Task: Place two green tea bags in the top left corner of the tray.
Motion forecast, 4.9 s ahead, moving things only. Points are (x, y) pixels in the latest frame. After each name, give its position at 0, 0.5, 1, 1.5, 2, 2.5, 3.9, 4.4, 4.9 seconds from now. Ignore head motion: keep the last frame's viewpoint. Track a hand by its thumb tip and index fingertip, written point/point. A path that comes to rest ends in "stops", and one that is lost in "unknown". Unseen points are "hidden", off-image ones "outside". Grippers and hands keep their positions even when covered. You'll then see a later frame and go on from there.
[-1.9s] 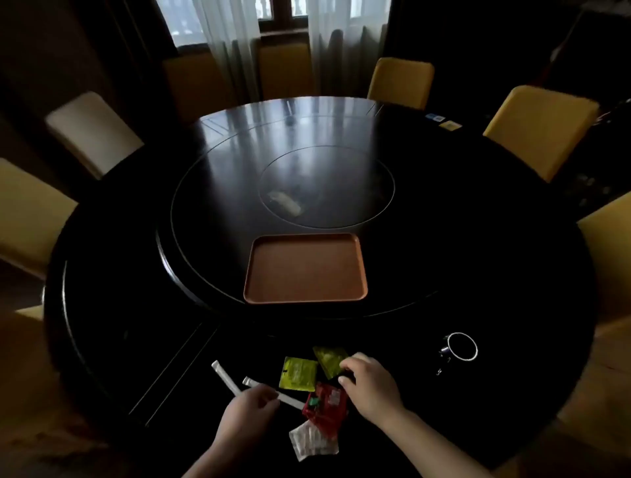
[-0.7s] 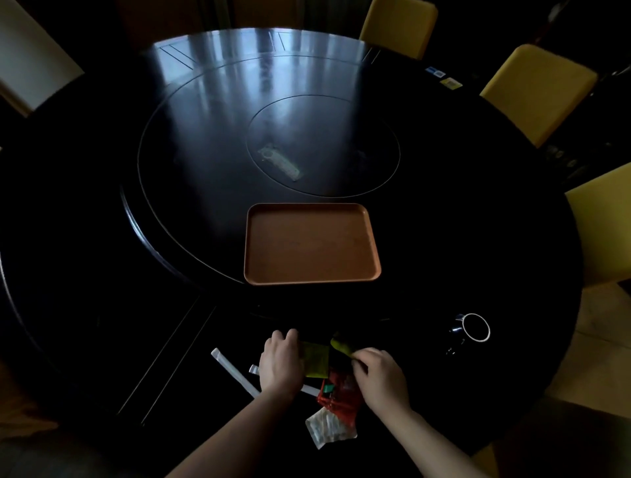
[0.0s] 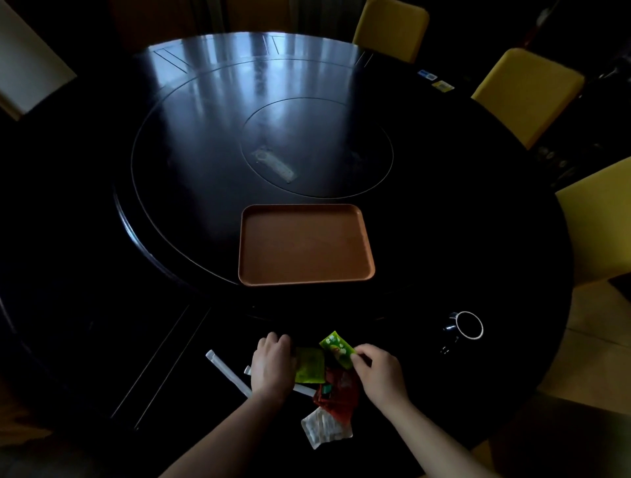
green tea bag: (308, 365) (301, 364) (255, 298) (272, 240) (274, 248) (274, 234) (266, 221) stops
green tea bag: (338, 349) (341, 340) (330, 307) (318, 235) (316, 236) (312, 230) (292, 220) stops
left hand: (295, 353)/(288, 350) (289, 352)/(289, 353) (241, 284)/(240, 285) (281, 265)/(279, 262) (269, 266)/(277, 249) (274, 256)/(276, 241) (266, 233)/(270, 230) (262, 239)/(268, 225) (259, 273)/(262, 266)
right hand: (352, 353)/(351, 354) (357, 347)/(354, 349) (348, 311)/(342, 312) (329, 239)/(324, 240) (324, 249)/(319, 236) (313, 240)/(309, 230) (293, 229)/(294, 218) (294, 226)/(294, 215) (305, 257)/(305, 248)

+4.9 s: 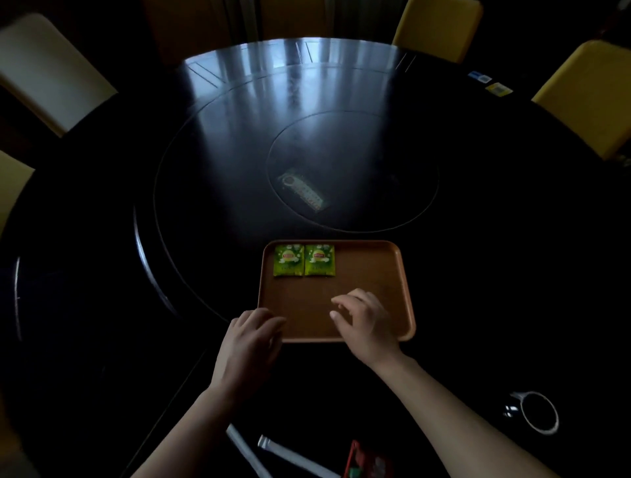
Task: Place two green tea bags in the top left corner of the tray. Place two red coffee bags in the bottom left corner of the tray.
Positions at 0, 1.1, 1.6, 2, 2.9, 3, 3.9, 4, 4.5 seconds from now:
red coffee bag: (367, 463) (361, 466) (363, 453) (324, 432) (294, 309) (289, 318) (301, 315) (300, 311) (301, 306)
red coffee bag: hidden outside outside (403, 462) (376, 292) (366, 306) (356, 298) stops
left hand: (278, 333)/(283, 321) outside (360, 476)/outside (318, 453)/(321, 451) (295, 332)/(297, 319) (292, 338)/(297, 325) (299, 326)/(303, 313) (303, 323)/(303, 308) (299, 323)/(298, 308)
right hand: (333, 312)/(333, 299) outside/(365, 464) outside (417, 460)/(415, 453) (373, 302)/(377, 296) (365, 317)/(368, 311) (368, 312)/(362, 293) (363, 313)/(361, 295) (358, 309)/(356, 298)

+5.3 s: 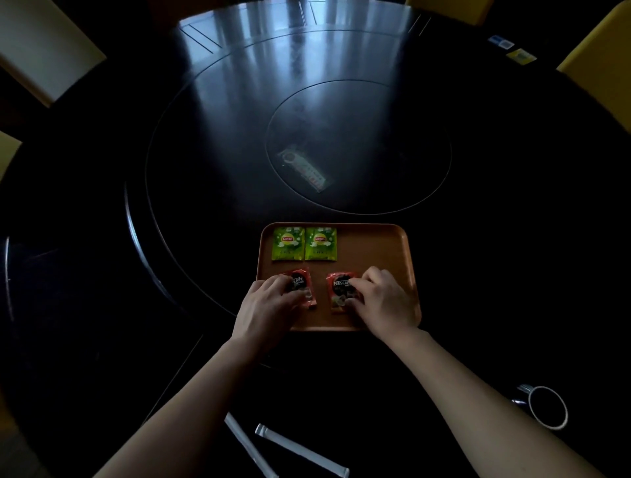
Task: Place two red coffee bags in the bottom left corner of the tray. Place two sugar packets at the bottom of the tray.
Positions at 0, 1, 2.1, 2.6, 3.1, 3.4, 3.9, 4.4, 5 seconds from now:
red coffee bag: (298, 290) (287, 280) stops
red coffee bag: (344, 292) (320, 279) stops
sugar packet: outside outside outside outside outside outside (286, 375) (297, 314) (293, 315)
sugar packet: outside outside outside outside (377, 469) (365, 445) (352, 370) (348, 309) (345, 314)
left hand: (300, 307)/(303, 296) (291, 304)/(294, 287) (280, 403)/(282, 389) outside outside outside (278, 377)/(280, 378) (293, 340)/(294, 323) (297, 346)/(297, 322)
right hand: (349, 300)/(351, 280) (323, 288)/(330, 272) (354, 362)/(356, 359) outside outside/(391, 470) (374, 460)/(378, 451) (360, 372)/(364, 374) (356, 322)/(357, 312) (350, 320)/(358, 308)

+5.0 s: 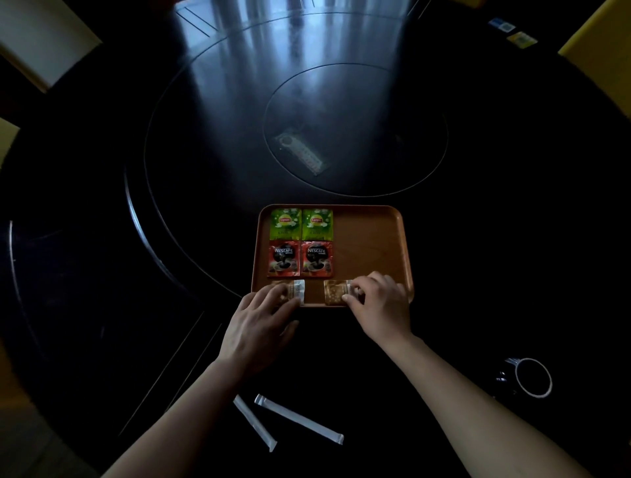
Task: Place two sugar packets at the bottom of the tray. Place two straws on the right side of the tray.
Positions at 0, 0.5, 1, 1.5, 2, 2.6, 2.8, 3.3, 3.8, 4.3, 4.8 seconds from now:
sugar packet: (340, 292) (332, 291) (325, 291) (316, 291) stops
white paper-wrapped straw: (248, 415) (248, 415) (248, 415) (248, 415) (248, 415) (248, 415) (243, 416) (234, 430) (245, 426) (315, 335) (363, 253)
white paper-wrapped straw: (300, 420) (300, 420) (300, 420) (300, 420) (300, 420) (300, 420) (297, 419) (298, 417) (304, 407) (366, 325) (386, 252)
left hand: (294, 320)/(293, 299) (295, 319)/(294, 298) (293, 320)/(291, 297) (290, 319)/(287, 297) (289, 319)/(287, 294) (233, 394)/(223, 404) (248, 400)/(230, 424) (238, 413)/(239, 419) (251, 403)/(251, 413) (318, 319)/(316, 329) (359, 247)/(360, 260)
right hand: (344, 296)/(352, 286) (338, 289)/(347, 276) (327, 292)/(339, 288) (317, 291)/(328, 288) (317, 290)/(329, 287) (294, 412)/(305, 401) (297, 419)/(305, 409) (299, 416)/(309, 408) (306, 402)/(313, 402) (366, 325)/(367, 332) (382, 252)/(384, 258)

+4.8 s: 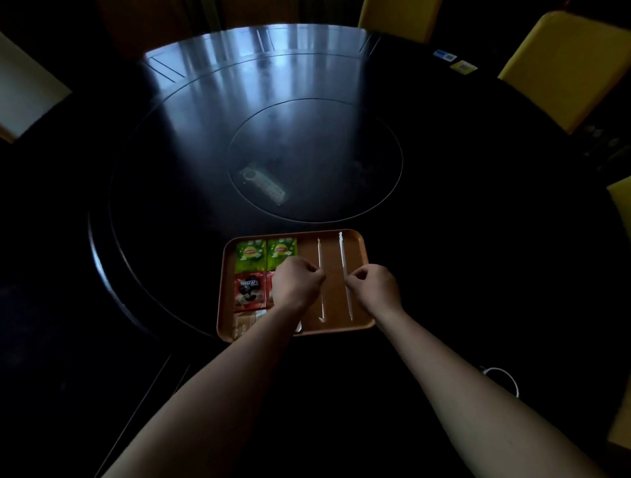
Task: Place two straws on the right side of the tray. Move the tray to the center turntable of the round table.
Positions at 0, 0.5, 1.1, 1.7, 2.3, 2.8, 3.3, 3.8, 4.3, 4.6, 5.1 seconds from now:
brown rectangular tray: (296, 283) (296, 283) (296, 283) (296, 283) (296, 283) (296, 285) (296, 284) (302, 254) (313, 195) (313, 185) (314, 181)
left hand: (321, 273)/(323, 286) (327, 288)/(325, 273) (330, 297)/(330, 274) (300, 294)/(297, 281) (224, 301)/(209, 294) (221, 302)/(222, 304) (219, 304)/(222, 305) (227, 264)/(230, 266) (248, 203)/(251, 206) (252, 192)/(254, 194) (276, 220)/(255, 192)
right hand: (345, 276)/(347, 281) (337, 286)/(349, 280) (338, 285)/(342, 271) (354, 287)/(357, 278) (377, 292)/(386, 289) (368, 291)/(377, 291) (372, 289)/(375, 293) (379, 258)/(381, 259) (376, 202)/(378, 206) (373, 190)/(375, 194) (356, 212)/(378, 204)

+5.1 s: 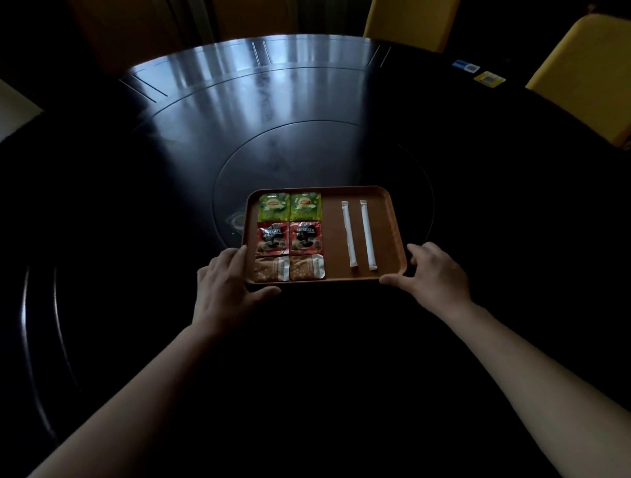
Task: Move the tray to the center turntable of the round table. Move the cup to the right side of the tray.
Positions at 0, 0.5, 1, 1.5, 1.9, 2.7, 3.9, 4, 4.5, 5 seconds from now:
brown rectangular tray: (323, 234) (323, 227) (319, 195) (317, 180) stops
left hand: (274, 288)/(246, 249) (278, 274)/(248, 238) (276, 238)/(253, 217) (277, 220)/(255, 203) (277, 217)/(255, 203) (255, 277)/(243, 255) outside outside outside outside
right hand: (381, 276)/(409, 264) (371, 266)/(396, 249) (364, 232)/(389, 220) (359, 212)/(382, 201) (359, 208)/(381, 198) (375, 250)/(394, 233) outside outside outside outside

